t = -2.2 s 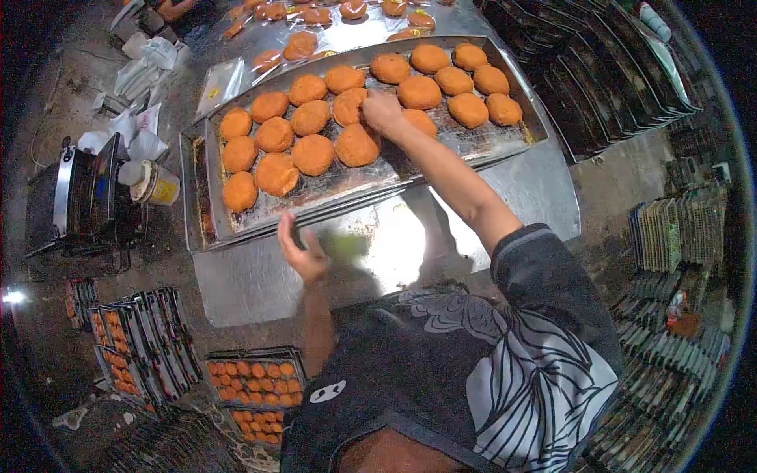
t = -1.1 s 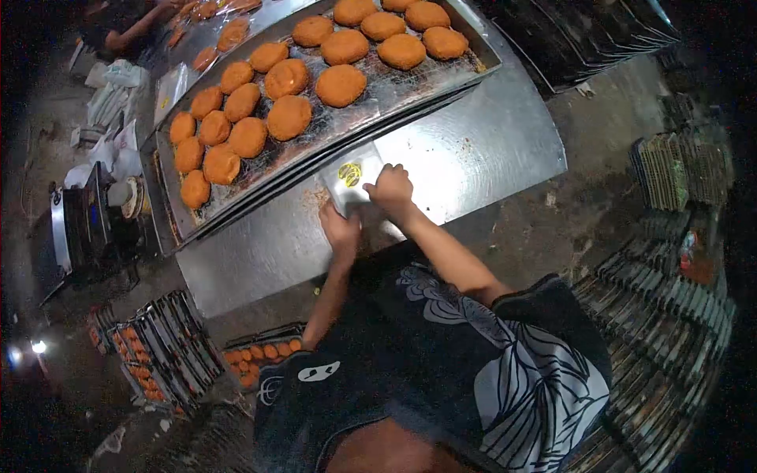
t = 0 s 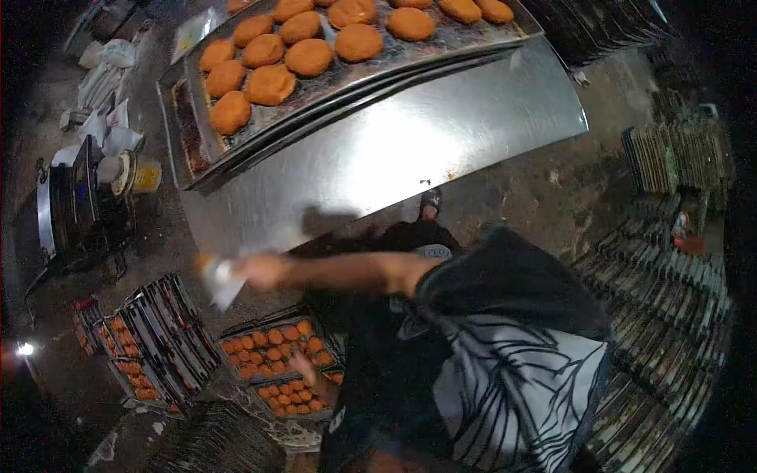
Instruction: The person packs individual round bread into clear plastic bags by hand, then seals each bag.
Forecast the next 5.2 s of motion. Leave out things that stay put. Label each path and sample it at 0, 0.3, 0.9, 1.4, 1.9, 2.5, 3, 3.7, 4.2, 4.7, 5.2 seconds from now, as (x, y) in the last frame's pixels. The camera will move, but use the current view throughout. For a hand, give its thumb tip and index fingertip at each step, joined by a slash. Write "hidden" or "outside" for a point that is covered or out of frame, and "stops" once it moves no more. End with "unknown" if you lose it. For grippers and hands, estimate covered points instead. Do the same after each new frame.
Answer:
stack of clear plastic bags: (220, 279) (253, 236) (217, 332) (443, 119) (444, 110) stops
round bread: (358, 43) (358, 43) (358, 43) (358, 43) (358, 43) (358, 43) (356, 63) (395, 22) (381, 62) (399, 70) (394, 78)
clear plastic bag with yellow logo: hidden hidden hidden hidden (461, 106) (451, 51) (237, 125) (277, 107) (321, 45) (402, 49) (411, 73)
left hand: (264, 303)/(261, 301) (264, 329)/(260, 328) (251, 311)/(244, 315) (372, 175)/(366, 170) (460, 127)/(460, 121) (458, 98)/(447, 83) (221, 132)/(227, 123) (258, 118)/(262, 110) (337, 60)/(336, 43) (367, 54)/(399, 36) (406, 75)/(416, 71)
right hand: (241, 276)/(229, 273) (285, 233)/(272, 225) (231, 320)/(224, 320) (459, 120)/(462, 113) (491, 146)/(488, 144) (478, 51)/(452, 48) (379, 66)/(346, 42) (404, 21)/(411, 3) (395, 67)/(412, 48) (426, 68)/(431, 54) (436, 73)/(430, 51)

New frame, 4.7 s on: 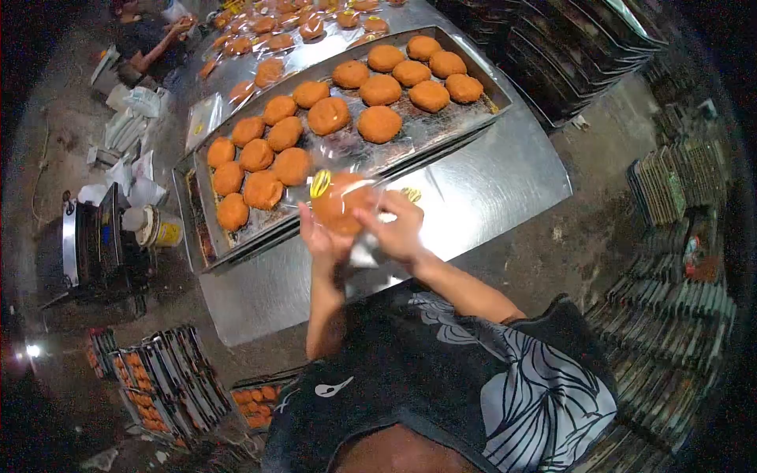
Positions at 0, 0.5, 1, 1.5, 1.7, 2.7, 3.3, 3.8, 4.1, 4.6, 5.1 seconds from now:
round bread: (292, 166) (292, 166) (292, 166) (292, 166) (292, 166) (321, 183) hidden hidden hidden hidden hidden
round bread: (378, 124) (378, 124) (378, 124) (378, 124) (378, 124) (378, 124) (378, 124) (378, 124) (375, 123) (330, 194) (369, 139)
clear plastic bag with yellow logo: (337, 192) (359, 199) hidden hidden hidden hidden hidden hidden hidden hidden hidden
clear plastic bag with yellow logo: hidden hidden hidden (393, 185) (302, 213) (325, 177) hidden hidden hidden hidden hidden
clear plastic bag with yellow logo: hidden hidden hidden hidden hidden hidden (417, 200) (380, 147) (291, 203) (291, 181) (374, 131)
left hand: (307, 203)/(337, 175) (354, 202)/(367, 192) (416, 222)/(420, 222) (420, 223)/(415, 212) (293, 222)/(302, 213) (349, 197)/(342, 177) (422, 221)/(424, 218) (401, 204)/(392, 188) (284, 199)/(289, 190) (303, 188)/(300, 171) (416, 230)/(411, 211)
right hand: (357, 207)/(362, 191) (379, 197)/(375, 174) (430, 246)/(430, 245) (416, 178)/(399, 182) (332, 201)/(308, 209) (351, 185)/(358, 159) (425, 230)/(423, 224) (408, 151)/(397, 140) (355, 144)/(372, 107) (343, 206)/(339, 157) (379, 104)/(377, 97)

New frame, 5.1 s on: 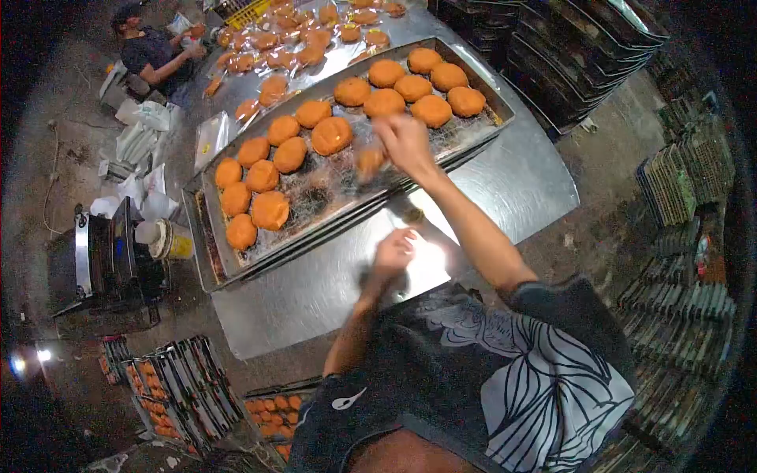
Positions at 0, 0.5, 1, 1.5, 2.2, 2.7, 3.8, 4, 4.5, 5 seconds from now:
round bread: (270, 210) (270, 210) (270, 210) (254, 212) (292, 222) (383, 63) hidden hidden hidden hidden
round bread: (290, 154) (290, 154) (290, 154) (290, 154) (290, 154) (290, 154) (290, 154) (290, 154) (242, 216) (318, 219)
clear plastic bag with yellow logo: hidden (417, 221) (304, 204) (208, 302) (276, 213) (373, 62) hidden hidden hidden hidden
clear plastic bag with yellow logo: hidden hidden hidden hidden hidden hidden (352, 164) (255, 233) (218, 242) (269, 208)
left hand: (419, 251)/(414, 232) (427, 242)/(426, 238) (324, 246)/(309, 235) (202, 302)/(206, 293) (276, 231)/(294, 204) (424, 255)/(424, 248) (349, 217)/(348, 208) (255, 238)/(261, 228) (219, 246)/(222, 232) (280, 207)/(276, 196)
right hand: (375, 129)/(373, 121) (425, 249)/(424, 246) (328, 206)/(308, 212) (255, 230)/(258, 204) (304, 256)/(300, 194) (335, 110)/(332, 88) (370, 166)/(350, 167) (280, 206)/(268, 196) (257, 232)/(233, 219) (316, 226)/(318, 182)

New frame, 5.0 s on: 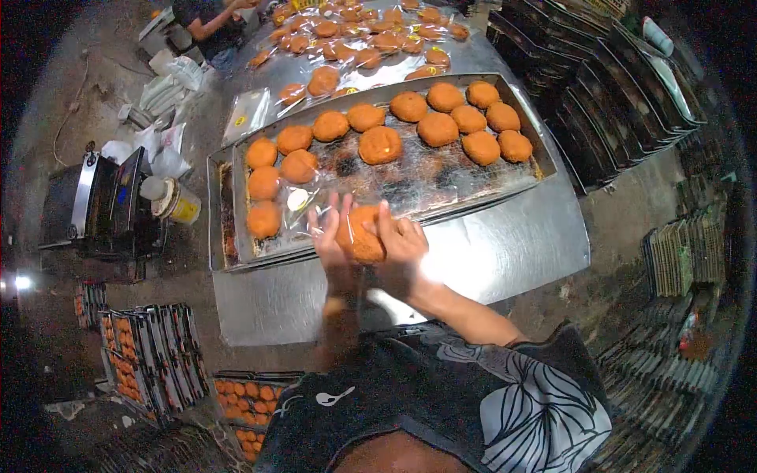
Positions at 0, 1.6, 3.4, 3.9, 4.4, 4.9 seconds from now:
round bread: (380, 145) (380, 145) (414, 57) hidden hidden hidden
round bread: (438, 129) (438, 129) (438, 129) (438, 129) (438, 129) (366, 162)
round bread: (468, 118) (468, 118) (468, 118) (468, 118) (468, 118) (427, 150)
clear plastic bag with yellow logo: hidden (417, 243) (412, 60) hidden hidden hidden
clear plastic bag with yellow logo: hidden hidden hidden (458, 258) (438, 205) (320, 234)
left hand: (331, 212)/(325, 198) (432, 271)/(431, 265) (447, 293)/(445, 272) (457, 277)/(455, 273) (435, 215)/(437, 208) (311, 235)/(310, 231)
right hand: (366, 242)/(384, 201) (443, 243)/(426, 237) (366, 105)/(365, 95) (463, 279)/(465, 284) (456, 226)/(444, 206) (434, 161)/(432, 140)

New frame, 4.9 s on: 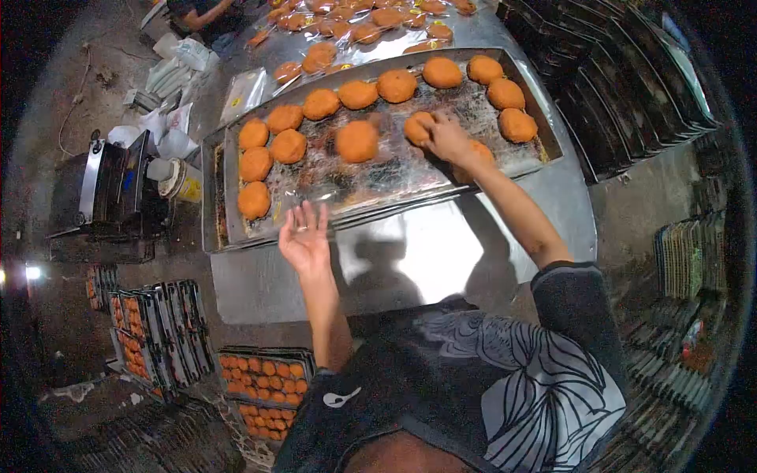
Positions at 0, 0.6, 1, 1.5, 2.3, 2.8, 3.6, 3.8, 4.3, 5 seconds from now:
round bread: (357, 141) (286, 202) stops
round bread: (420, 128) (329, 206) (372, 29) hidden hidden hidden hidden hidden hidden hidden
round bread: (479, 153) (479, 153) (479, 153) (479, 153) (443, 154) (327, 225) hidden hidden hidden hidden
round bread: (484, 69) (484, 69) (484, 69) (484, 69) (484, 69) (484, 69) (484, 69) (484, 69) (484, 69) (446, 96)
clear plastic bag with yellow logo: (298, 218) (318, 199) (369, 29) hidden hidden hidden hidden hidden hidden hidden
clear plastic bag with yellow logo: hidden hidden hidden (429, 243) (299, 208) (319, 204) hidden hidden hidden hidden
clear plastic bag with yellow logo: hidden hidden hidden hidden hidden hidden (429, 243) (429, 247) (335, 198) (314, 243)
left hand: (287, 219)/(289, 214) (315, 211)/(339, 193) (433, 271)/(434, 262) (436, 272)/(438, 272) (285, 207)/(293, 198) (325, 220)/(344, 198) (426, 258)/(431, 258) (437, 263)/(439, 259) (340, 201)/(341, 188) (306, 243)/(308, 232)
right hand: (425, 140)/(423, 117) (337, 238)/(356, 178) (372, 121)/(379, 99) (445, 279)/(447, 274) (441, 165)/(450, 150) (347, 243)/(347, 208) (424, 274)/(429, 271) (441, 265)/(444, 258) (451, 129)/(459, 125) (443, 106)/(445, 90)

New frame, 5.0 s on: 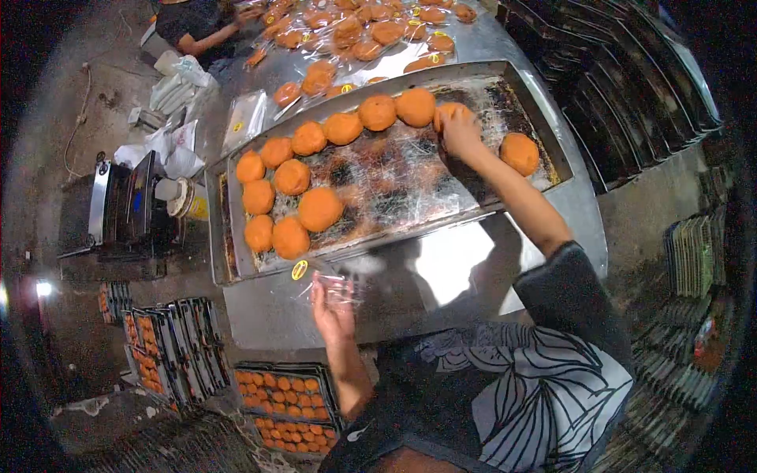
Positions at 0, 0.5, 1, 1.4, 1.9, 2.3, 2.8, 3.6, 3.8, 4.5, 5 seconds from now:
round bread: (451, 116) (344, 243) (380, 215) (335, 36) hidden hidden hidden hidden hidden hidden hidden
round bread: (319, 209) (319, 209) (319, 209) (319, 209) (319, 209) (319, 209) (319, 209) (319, 209) (319, 209) (319, 209) (283, 269)
round bread: (518, 153) (518, 153) (518, 153) (518, 153) (518, 153) (518, 153) (332, 275) (288, 29) hidden hidden hidden
clear plastic bag with yellow logo: (322, 281) (311, 233) (385, 209) (335, 36) hidden hidden hidden hidden hidden hidden hidden
clear plastic bag with yellow logo: hidden hidden hidden hidden (429, 270) (342, 238) (308, 249) (292, 33) hidden hidden hidden
clear plastic bag with yellow logo: hidden hidden hidden hidden hidden hidden hidden hidden (431, 286) (304, 283) (226, 299)
left hand: (314, 285)/(315, 272) (309, 254)/(309, 227) (418, 300)/(421, 287) (433, 283)/(438, 283) (441, 300)/(445, 290) (341, 239)/(344, 231) (307, 254)/(313, 235) (434, 302)/(435, 293) (429, 296)/(433, 296) (306, 296)/(307, 277) (222, 306)/(225, 291)
right hand: (448, 129)/(449, 112) (351, 276)/(348, 237) (399, 200)/(402, 180) (426, 305)/(426, 302) (461, 262)/(448, 250) (456, 176)/(489, 154) (357, 290)/(337, 261) (383, 259)/(394, 233) (428, 312)/(430, 308) (327, 293)/(313, 283) (284, 293)/(265, 271)

